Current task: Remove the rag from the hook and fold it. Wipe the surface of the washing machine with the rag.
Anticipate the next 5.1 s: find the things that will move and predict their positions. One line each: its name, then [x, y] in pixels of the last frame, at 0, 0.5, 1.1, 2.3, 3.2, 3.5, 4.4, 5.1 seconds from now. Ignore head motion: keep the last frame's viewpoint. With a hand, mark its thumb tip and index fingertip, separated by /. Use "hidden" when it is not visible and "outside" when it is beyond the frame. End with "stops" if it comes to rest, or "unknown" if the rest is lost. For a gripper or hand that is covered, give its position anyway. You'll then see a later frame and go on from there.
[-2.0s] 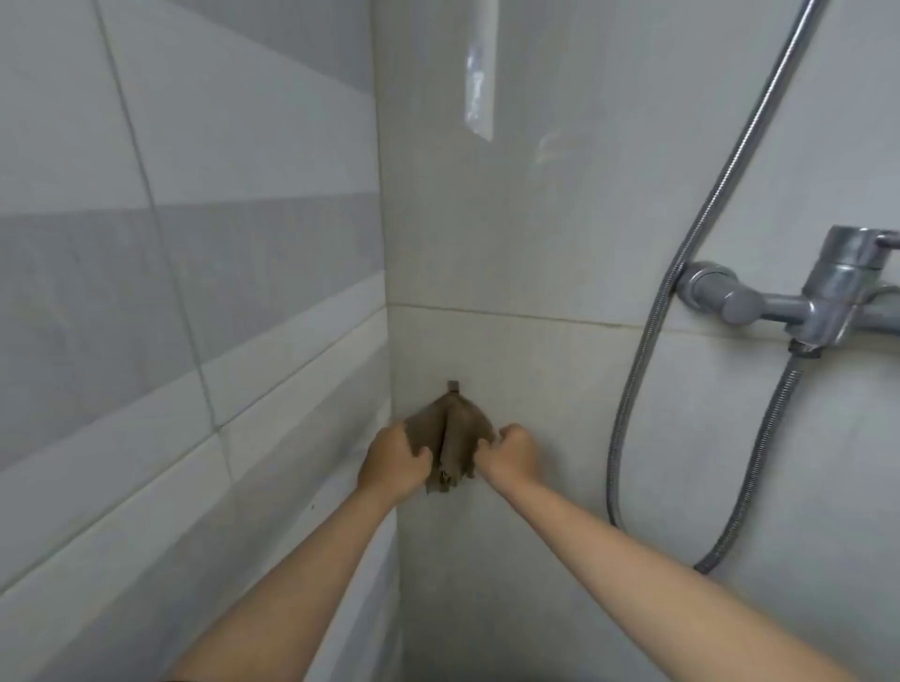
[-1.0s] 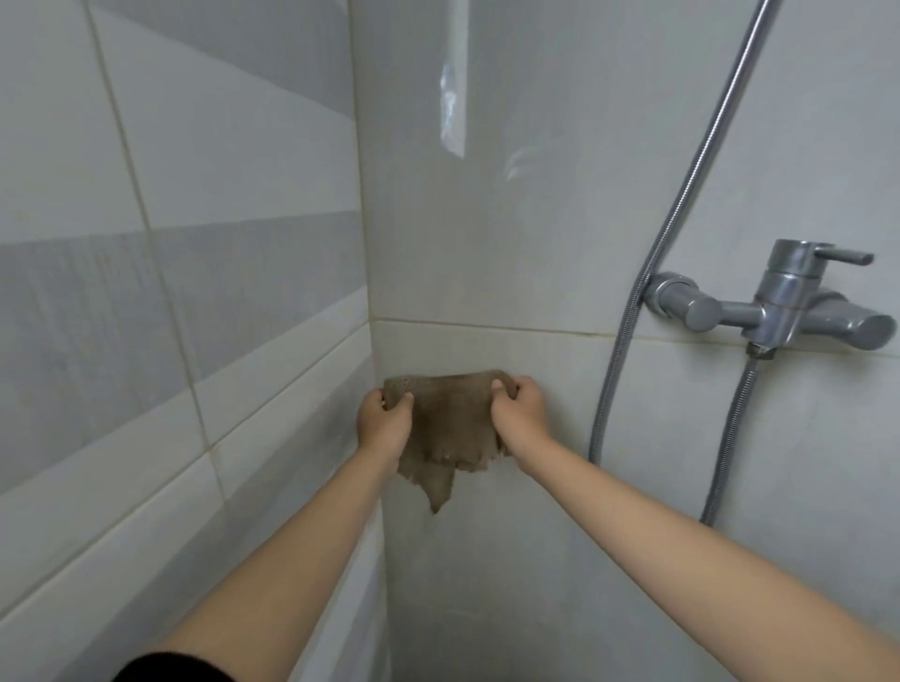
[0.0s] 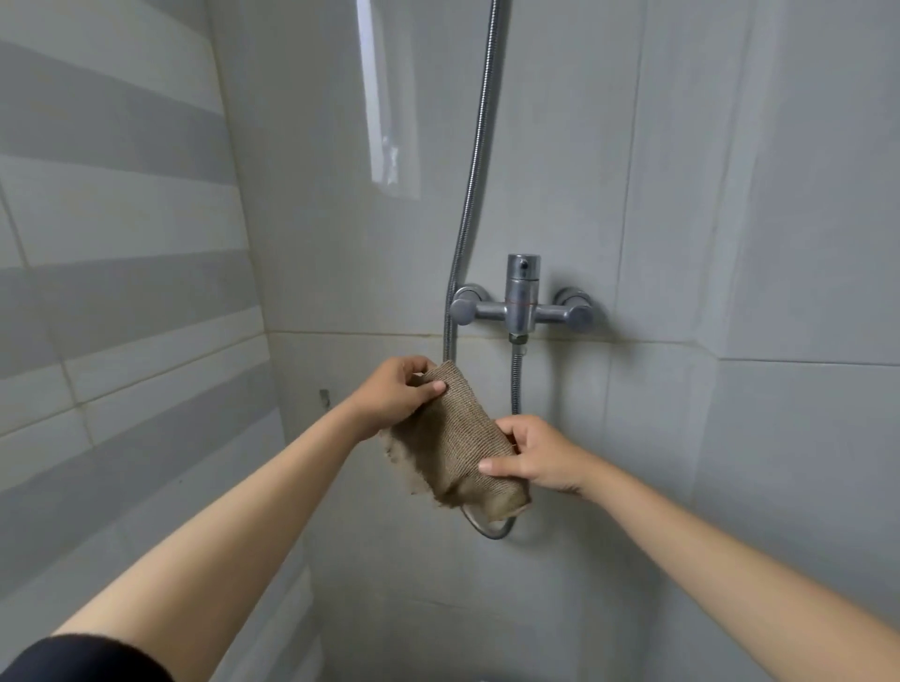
brown woven rag: [454, 443] [547, 461] [546, 463] [513, 500] [461, 557] [464, 599] outside outside
left hand: [444, 383]/[446, 388] [548, 432]/[536, 452] [536, 466]/[536, 469] [487, 494]/[493, 451] [445, 548]/[458, 525] [447, 588]/[460, 562] outside/[476, 664] outside
right hand: [475, 472]/[470, 454] [552, 424]/[561, 413] [546, 445]/[556, 413] [523, 524]/[510, 494] [452, 566]/[466, 543] [458, 607]/[466, 582] outside outside

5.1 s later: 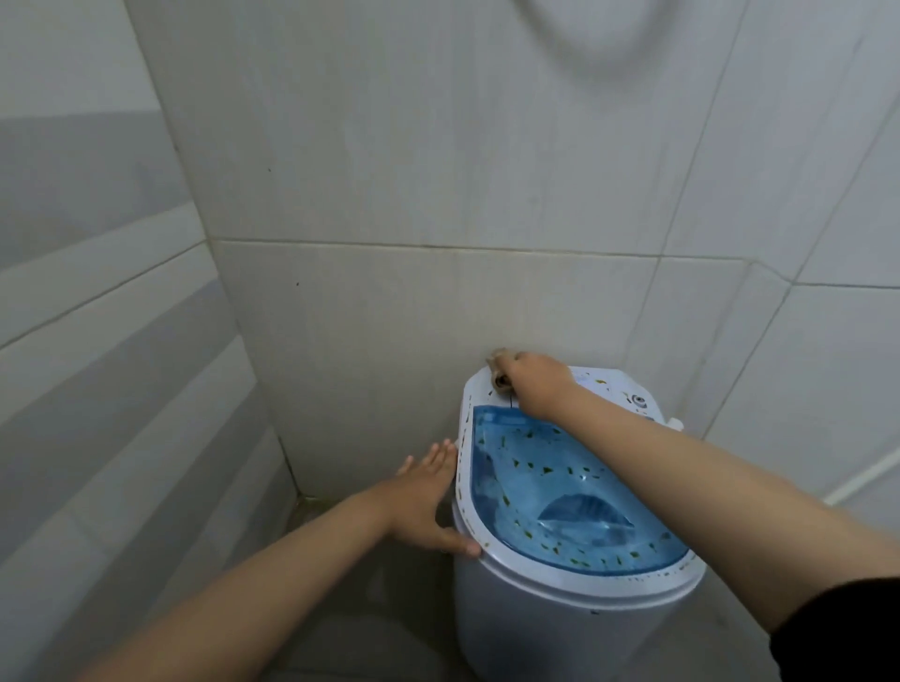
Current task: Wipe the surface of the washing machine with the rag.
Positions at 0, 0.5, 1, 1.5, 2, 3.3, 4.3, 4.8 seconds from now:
brown woven rag: [501, 373] [472, 402] [457, 455] [471, 507] [492, 560] [677, 594] [637, 410] [676, 452]
left hand: [481, 549]/[464, 438] [481, 547]/[463, 439] [482, 547]/[470, 446] [482, 551]/[459, 442] [471, 538]/[454, 442] [559, 585]/[466, 455] [561, 586]/[467, 453] [566, 589]/[465, 454]
right hand: [525, 388]/[504, 362] [507, 417]/[467, 393] [491, 465]/[448, 444] [503, 515]/[452, 494] [534, 563]/[474, 548] [736, 605]/[662, 583] [663, 436]/[623, 399] [708, 484]/[660, 449]

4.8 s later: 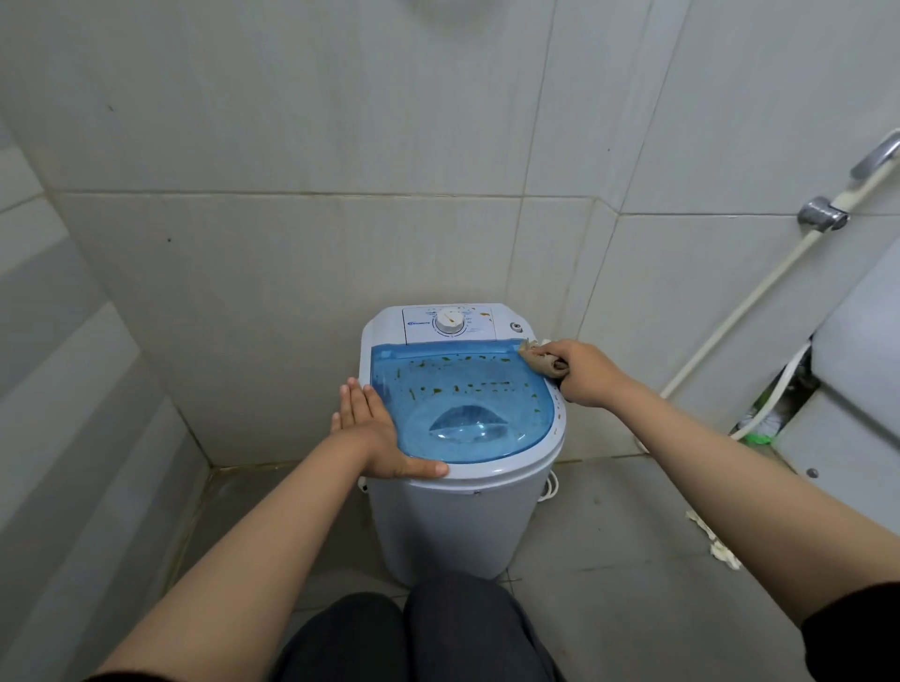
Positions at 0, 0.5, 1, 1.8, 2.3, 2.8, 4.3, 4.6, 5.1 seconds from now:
brown woven rag: [543, 361] [557, 396] [536, 436] [522, 298] [486, 319] [487, 335] [474, 339] [473, 339] [393, 348]
right hand: [566, 382]/[531, 361] [578, 420]/[545, 389] [555, 471]/[535, 418] [537, 322]/[522, 306] [503, 328]/[475, 302] [512, 350]/[472, 327] [507, 349]/[461, 329] [500, 343]/[466, 338] [412, 341]/[406, 352]

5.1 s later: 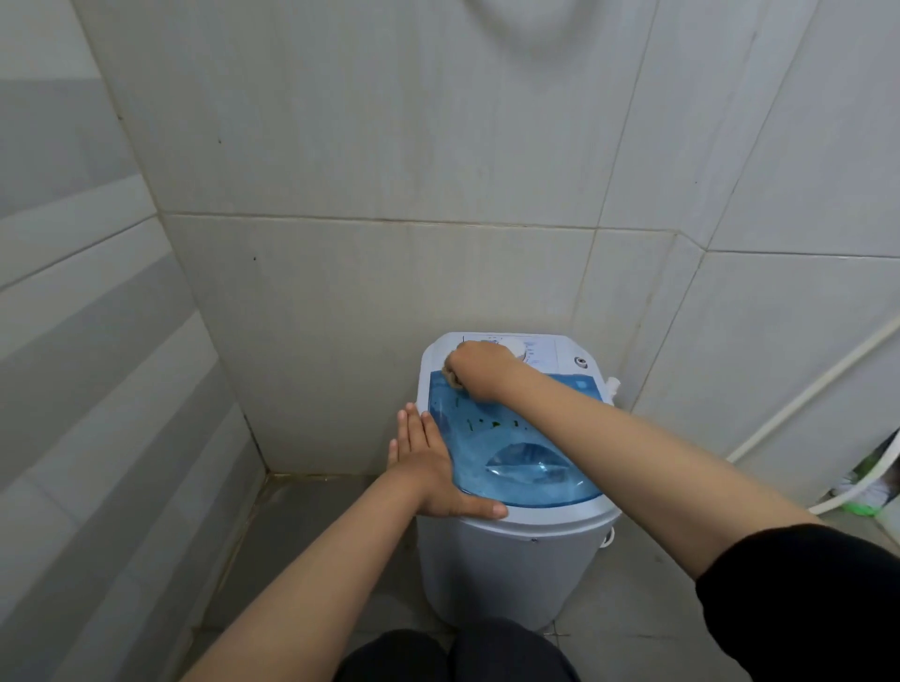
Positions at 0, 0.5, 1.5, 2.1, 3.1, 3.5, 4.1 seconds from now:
brown woven rag: [453, 375] [462, 346] [503, 332] [545, 360] [578, 464] [575, 401] [529, 387]
right hand: [473, 370]/[466, 380] [471, 345]/[452, 345] [517, 333]/[508, 342] [567, 365]/[537, 354] [601, 482]/[571, 445] [609, 404]/[566, 402] [558, 399]/[524, 377]

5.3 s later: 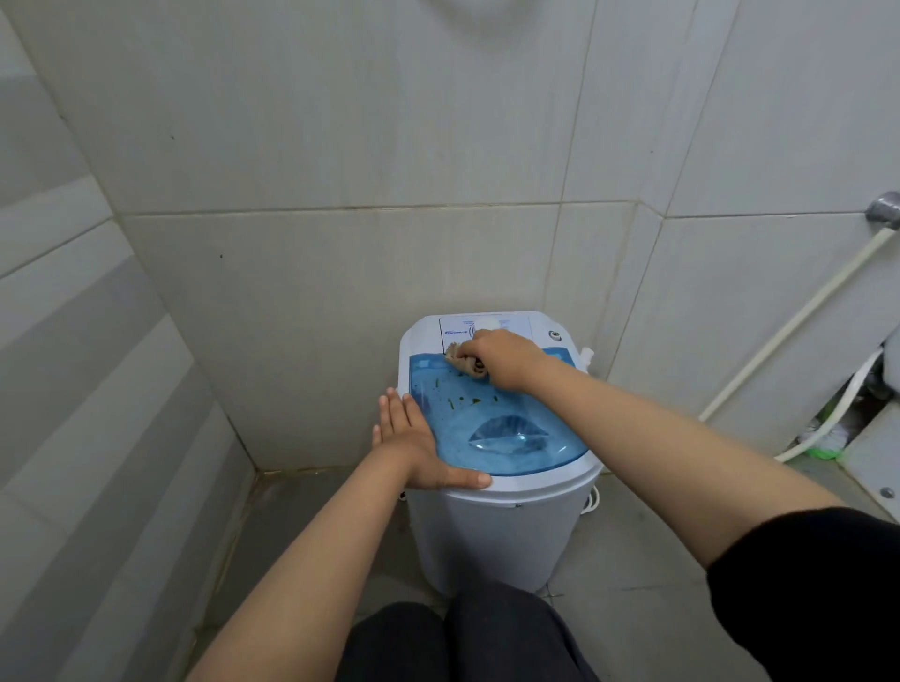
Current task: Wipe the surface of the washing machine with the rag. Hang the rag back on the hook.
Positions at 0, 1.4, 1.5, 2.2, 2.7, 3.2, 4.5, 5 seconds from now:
brown woven rag: [467, 363] [464, 350] [446, 341] [436, 394] [461, 433] [492, 430] [495, 410] [429, 373]
left hand: [492, 486]/[404, 394] [491, 485]/[404, 392] [492, 484]/[404, 392] [489, 485]/[402, 394] [490, 486]/[402, 394] [491, 487]/[402, 393] [492, 478]/[428, 411] [431, 323]/[441, 346]
right hand: [492, 364]/[461, 353] [500, 350]/[454, 348] [476, 346]/[443, 341] [468, 397]/[423, 379] [486, 439]/[444, 423] [524, 421]/[476, 427] [523, 400]/[481, 405] [462, 324]/[433, 340]

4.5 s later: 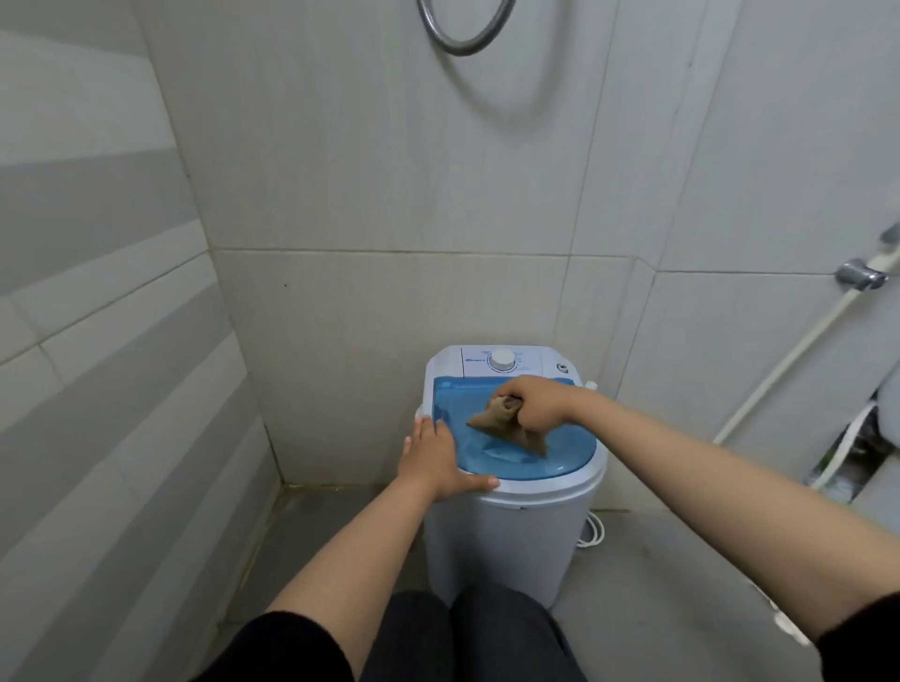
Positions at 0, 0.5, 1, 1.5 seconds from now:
brown woven rag: [506, 422] [454, 382] [425, 331] [406, 243]
left hand: [501, 479]/[448, 423] [458, 341]/[465, 361] [405, 309]/[419, 306] [412, 219]/[401, 226]
right hand: [530, 414]/[495, 417] [482, 343]/[460, 354] [438, 323]/[432, 314] [408, 241]/[395, 238]

